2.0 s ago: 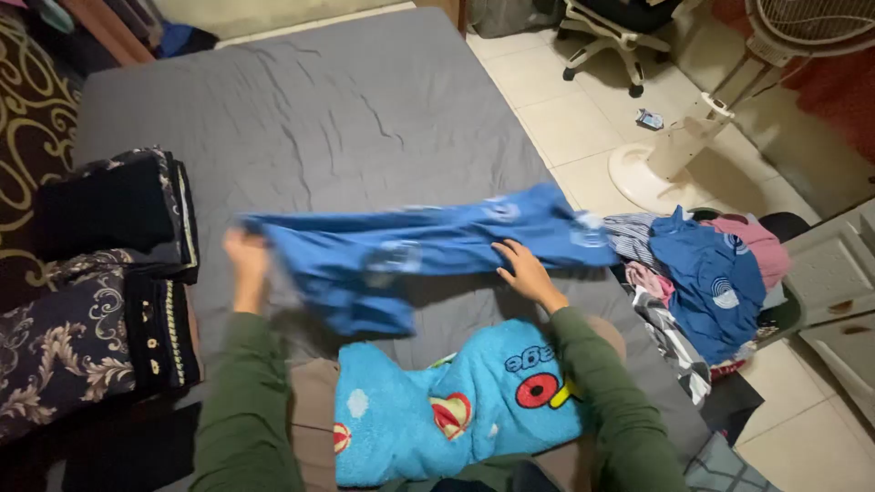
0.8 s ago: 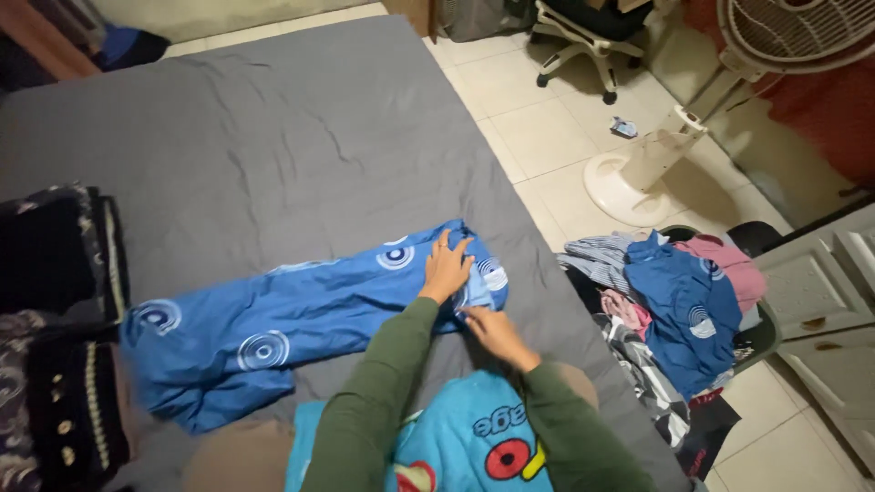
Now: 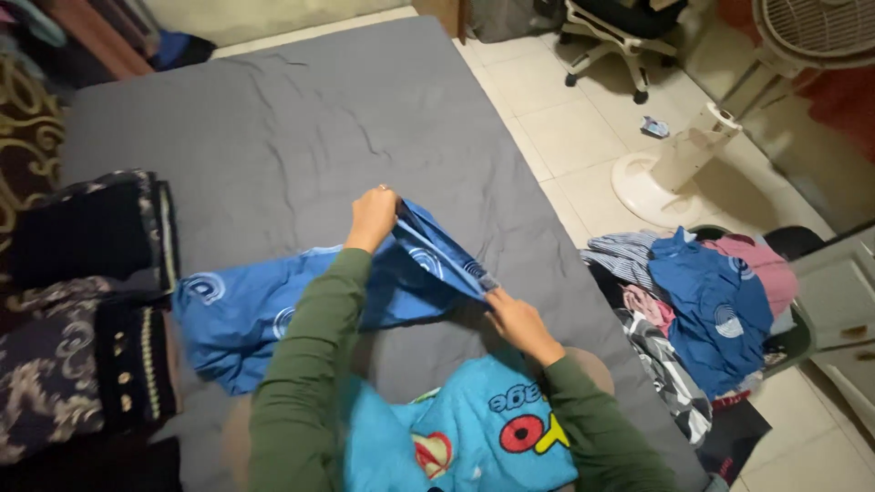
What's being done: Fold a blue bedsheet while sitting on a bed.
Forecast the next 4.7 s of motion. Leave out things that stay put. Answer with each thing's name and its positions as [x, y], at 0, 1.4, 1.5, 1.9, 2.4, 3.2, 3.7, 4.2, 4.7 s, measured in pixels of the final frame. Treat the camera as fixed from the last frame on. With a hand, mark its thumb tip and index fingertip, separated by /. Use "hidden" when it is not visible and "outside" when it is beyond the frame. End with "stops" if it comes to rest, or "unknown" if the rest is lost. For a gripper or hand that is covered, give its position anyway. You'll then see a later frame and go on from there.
blue bedsheet with white circles: [376, 280] [290, 315] [288, 314] [317, 300] [331, 303] [319, 305] stops
left hand: [390, 211]/[397, 208] [322, 286]/[321, 262] [321, 283]/[320, 259] [296, 266]/[296, 238] [324, 295]/[318, 255] [321, 274]/[321, 257] [317, 296]/[324, 280] [321, 308]/[324, 294] [317, 293]/[320, 287]
right hand: [485, 317]/[484, 299] [467, 302]/[468, 300] [463, 303]/[457, 302] [460, 306]/[451, 305] [491, 282]/[488, 283] [464, 303]/[455, 300] [489, 285]/[500, 278] [489, 282]/[487, 264] [472, 309]/[461, 287]

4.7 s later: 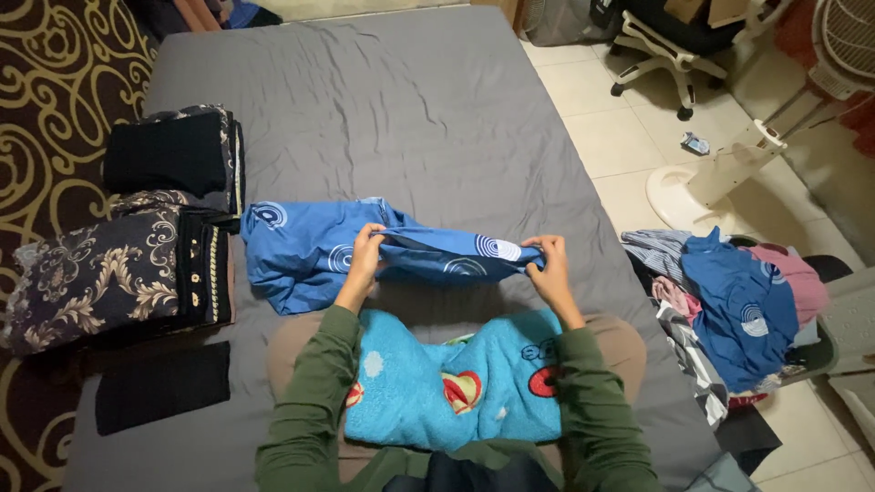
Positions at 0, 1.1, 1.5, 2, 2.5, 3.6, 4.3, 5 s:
blue bedsheet with white circles: [390, 246] [384, 248] [392, 245] [373, 246] [369, 248] [367, 247] [409, 248] [375, 234]
left hand: [384, 235]/[387, 230] [377, 232]/[380, 220] [379, 234]/[386, 202] [445, 264]/[445, 258] [439, 278]/[441, 270] [444, 302]/[448, 289] [399, 204]/[401, 197] [355, 171]/[365, 166]
right hand: [529, 266]/[524, 243] [546, 281]/[531, 267] [532, 299]/[516, 273] [461, 262]/[462, 247] [453, 267]/[453, 261] [455, 267]/[458, 272] [473, 317]/[482, 297] [494, 293]/[508, 291]

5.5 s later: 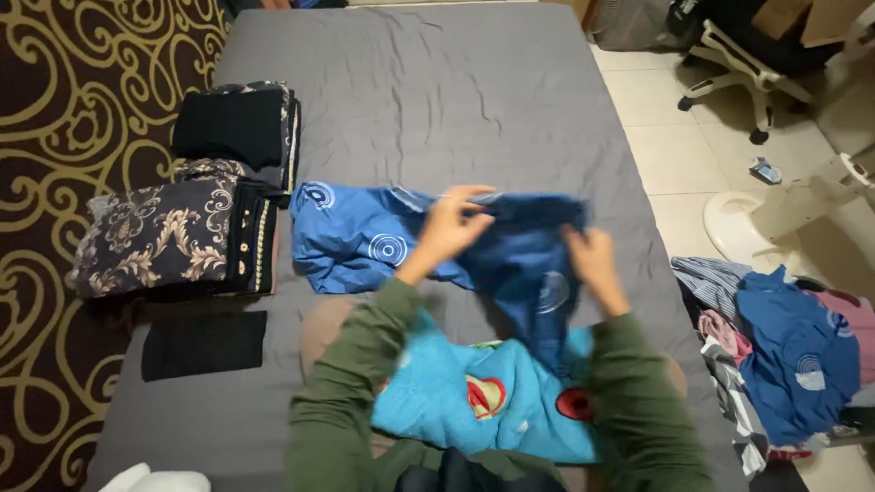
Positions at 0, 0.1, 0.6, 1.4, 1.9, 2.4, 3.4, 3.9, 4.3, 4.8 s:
blue bedsheet with white circles: [458, 253] [468, 239] [551, 259] [587, 272] [554, 276] stops
left hand: [488, 220]/[490, 191] [423, 207]/[420, 188] [342, 249]/[328, 239] [504, 292]/[518, 276] [480, 274]/[485, 260] [465, 291]/[459, 278] [441, 233]/[438, 223] [442, 230]/[448, 231] [440, 230]/[441, 215] [415, 216]/[416, 206]
right hand: [564, 227]/[580, 245] [612, 218]/[618, 250] [764, 234]/[771, 246] [531, 248]/[543, 223] [568, 248]/[567, 235] [556, 249]/[569, 241] [604, 230]/[602, 219] [614, 233]/[613, 226] [598, 241]/[601, 237] [582, 250]/[584, 243]

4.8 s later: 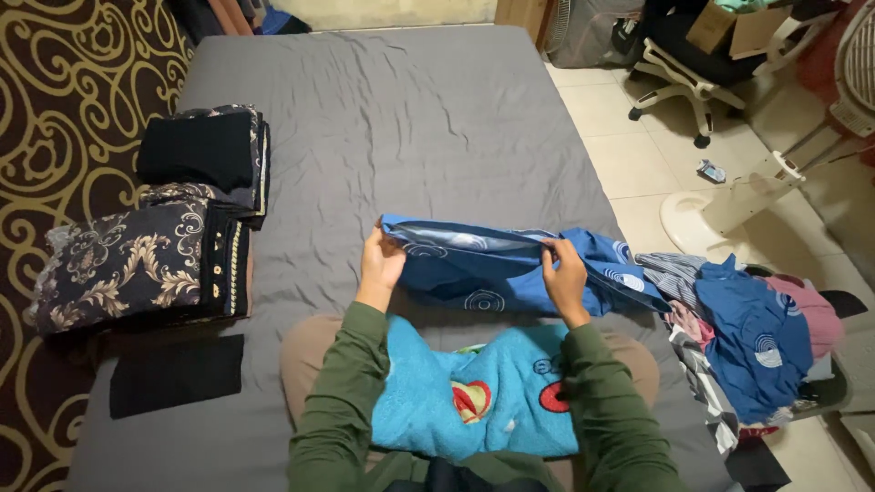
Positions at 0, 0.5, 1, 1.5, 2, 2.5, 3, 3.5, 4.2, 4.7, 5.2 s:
blue bedsheet with white circles: [517, 271] [513, 277] [531, 271] [527, 268] [533, 271] [504, 270] [497, 267] [490, 262] [485, 265] [466, 252] [455, 255]
left hand: [383, 225]/[384, 215] [426, 242]/[414, 204] [435, 212]/[433, 203] [408, 206]/[402, 199] [407, 233]/[392, 212] [357, 226]/[358, 217] [353, 216]/[355, 209] [344, 216]/[352, 202] [455, 243]/[459, 191] [330, 197]/[322, 187] [298, 199]/[283, 192]
right hand: [543, 247]/[544, 240] [510, 260]/[514, 244] [471, 273]/[473, 273] [486, 287]/[491, 280] [484, 265]/[493, 265] [517, 249]/[517, 246] [527, 260]/[517, 257] [524, 263]/[532, 257] [475, 230]/[485, 212] [563, 238]/[566, 229] [569, 233]/[572, 217]

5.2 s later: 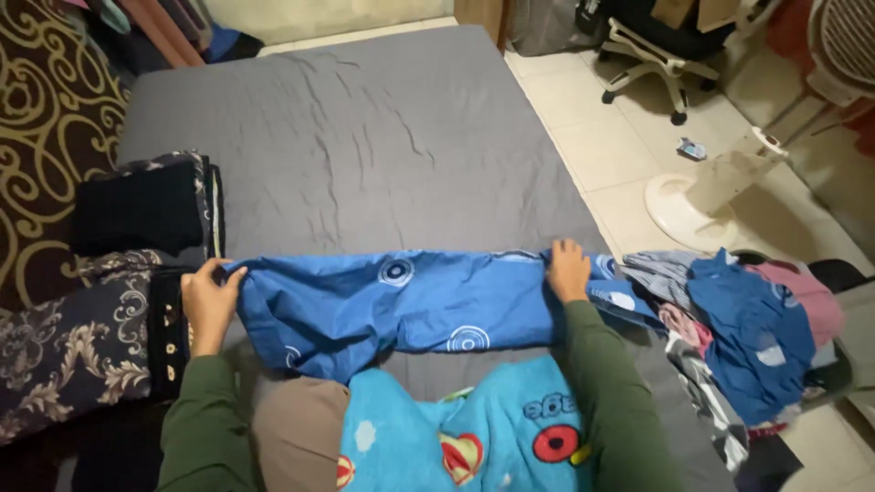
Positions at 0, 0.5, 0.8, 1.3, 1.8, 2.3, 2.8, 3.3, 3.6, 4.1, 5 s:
blue bedsheet with white circles: [431, 303] [443, 254] [463, 237] [469, 273] [468, 306] [470, 312] [456, 336] [435, 344] [433, 345] [434, 340] [444, 310]
left hand: [247, 269]/[229, 264] [152, 233]/[137, 228] [145, 226]/[131, 223] [122, 254]/[112, 246] [197, 245]/[174, 241] [244, 249]/[233, 246] [245, 253]/[238, 254] [239, 262]/[230, 268] [236, 266]/[232, 271] [230, 261]/[231, 264] [164, 252]/[177, 253]
right hand: [551, 259]/[553, 242] [742, 208]/[760, 201] [780, 208]/[792, 200] [836, 217]/[845, 210] [715, 226]/[723, 226] [685, 231]/[687, 229] [658, 239]/[665, 241] [625, 276]/[626, 285] [619, 271]/[624, 282] [634, 255]/[639, 252] [717, 242]/[711, 231]

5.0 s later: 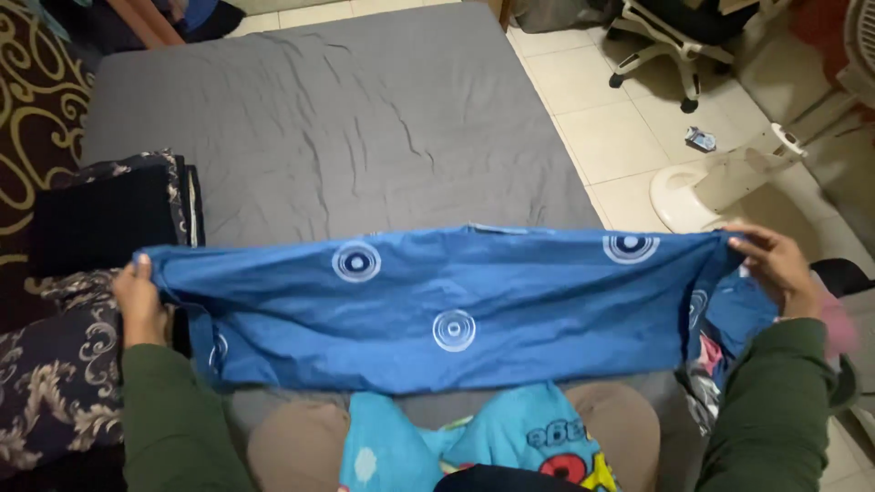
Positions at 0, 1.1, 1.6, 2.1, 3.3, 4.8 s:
blue bedsheet with white circles: [444, 307] [490, 283] [497, 292] [472, 298] [459, 302] [462, 301]
left hand: [144, 250]/[159, 250] [103, 264]/[86, 240] [97, 300]/[86, 295] [33, 271]/[43, 278] [233, 259]/[220, 246] [182, 358]/[181, 357]
right hand: [731, 244]/[725, 231] [860, 204]/[873, 184] outside unknown

